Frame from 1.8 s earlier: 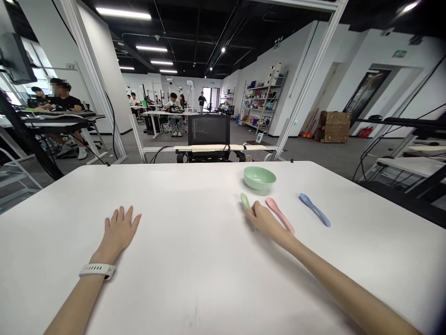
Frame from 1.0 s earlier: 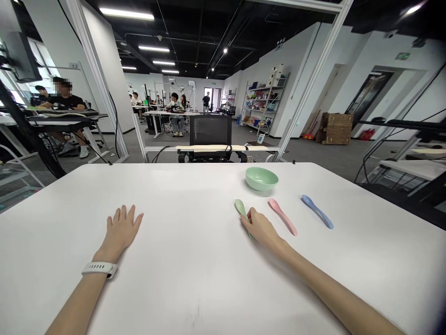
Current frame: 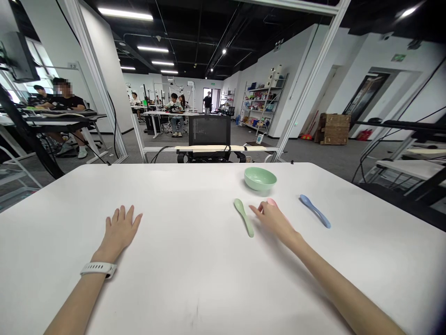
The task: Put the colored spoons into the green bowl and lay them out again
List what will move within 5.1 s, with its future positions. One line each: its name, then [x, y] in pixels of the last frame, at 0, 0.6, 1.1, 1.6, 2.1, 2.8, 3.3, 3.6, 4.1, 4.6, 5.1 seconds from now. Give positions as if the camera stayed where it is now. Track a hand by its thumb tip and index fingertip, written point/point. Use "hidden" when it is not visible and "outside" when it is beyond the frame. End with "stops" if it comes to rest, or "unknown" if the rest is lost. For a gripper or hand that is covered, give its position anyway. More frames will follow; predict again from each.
pink spoon: [273, 204] [279, 213] stops
right hand: [252, 205]/[257, 215] [272, 203]/[277, 219] unknown

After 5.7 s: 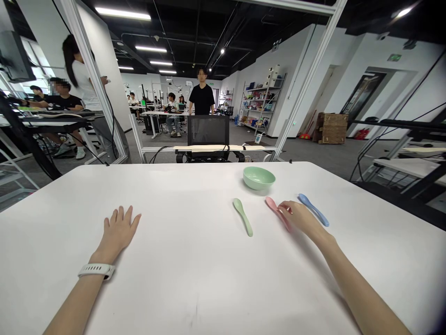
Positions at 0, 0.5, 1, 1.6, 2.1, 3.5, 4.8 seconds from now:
blue spoon: [314, 208] [314, 208] [314, 208] [314, 208] [311, 207] [267, 182] [266, 180]
right hand: [283, 208]/[281, 217] [284, 201]/[275, 198] [282, 203]/[275, 201] [282, 203]/[276, 200] [309, 206]/[304, 205] [289, 184]/[282, 180] [265, 178]/[268, 182]

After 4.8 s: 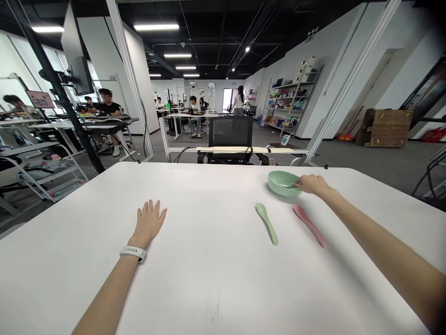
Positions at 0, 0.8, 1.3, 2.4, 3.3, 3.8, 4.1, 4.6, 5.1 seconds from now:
green spoon: [268, 222] [268, 222] [268, 224] [347, 218] [353, 220] [363, 225] stops
blue spoon: [295, 185] [281, 192] [267, 212] [351, 208] [359, 210] [308, 194] [269, 218] stops
left hand: [163, 210]/[158, 202] [163, 210]/[158, 202] [151, 199]/[153, 193] [163, 208]/[160, 202] stops
right hand: [294, 183]/[297, 188] [279, 195]/[283, 200] [263, 221]/[273, 223] [353, 220]/[355, 218] [357, 224]/[359, 222] [297, 205]/[298, 208] [273, 220]/[274, 226] [268, 223]/[269, 226] [268, 223]/[267, 227]

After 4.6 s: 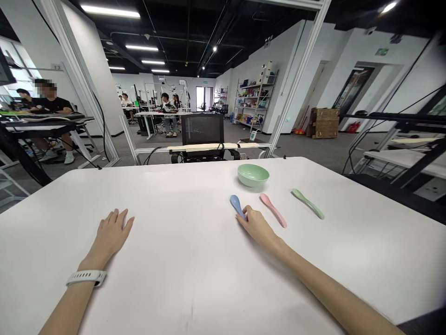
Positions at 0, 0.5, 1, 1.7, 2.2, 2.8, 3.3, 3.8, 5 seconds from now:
blue spoon: [240, 212] [240, 213] [240, 212] [240, 213] [240, 212] [240, 212] [240, 212] [239, 212] [258, 180]
right hand: [240, 215]/[240, 217] [239, 215]/[239, 218] [238, 214]/[239, 218] [237, 213]/[239, 217] [269, 188]/[267, 186] [277, 200]/[269, 197] [276, 191]/[270, 189] [236, 216]/[231, 209] [264, 173]/[263, 171]

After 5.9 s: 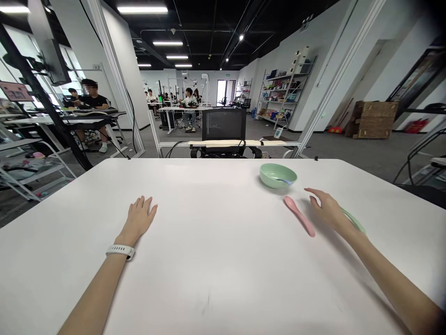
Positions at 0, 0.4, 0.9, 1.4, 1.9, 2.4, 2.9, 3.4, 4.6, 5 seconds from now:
green spoon: [351, 217] [351, 217] [351, 217] [351, 217] [351, 217] [351, 217] [337, 203] [305, 222] [300, 214] [300, 214]
pink spoon: [300, 215] [300, 215] [300, 215] [300, 215] [300, 215] [319, 200] [348, 205] [303, 213] hidden [344, 213]
blue spoon: [284, 181] [282, 179] [277, 171] [253, 204] [252, 214] stops
right hand: [311, 196]/[299, 191] [281, 172]/[281, 173] [277, 172]/[276, 172] [255, 205]/[251, 202] [256, 204]/[256, 201] [318, 203]/[319, 205] [336, 206]/[338, 211] [295, 217]/[311, 218] unknown

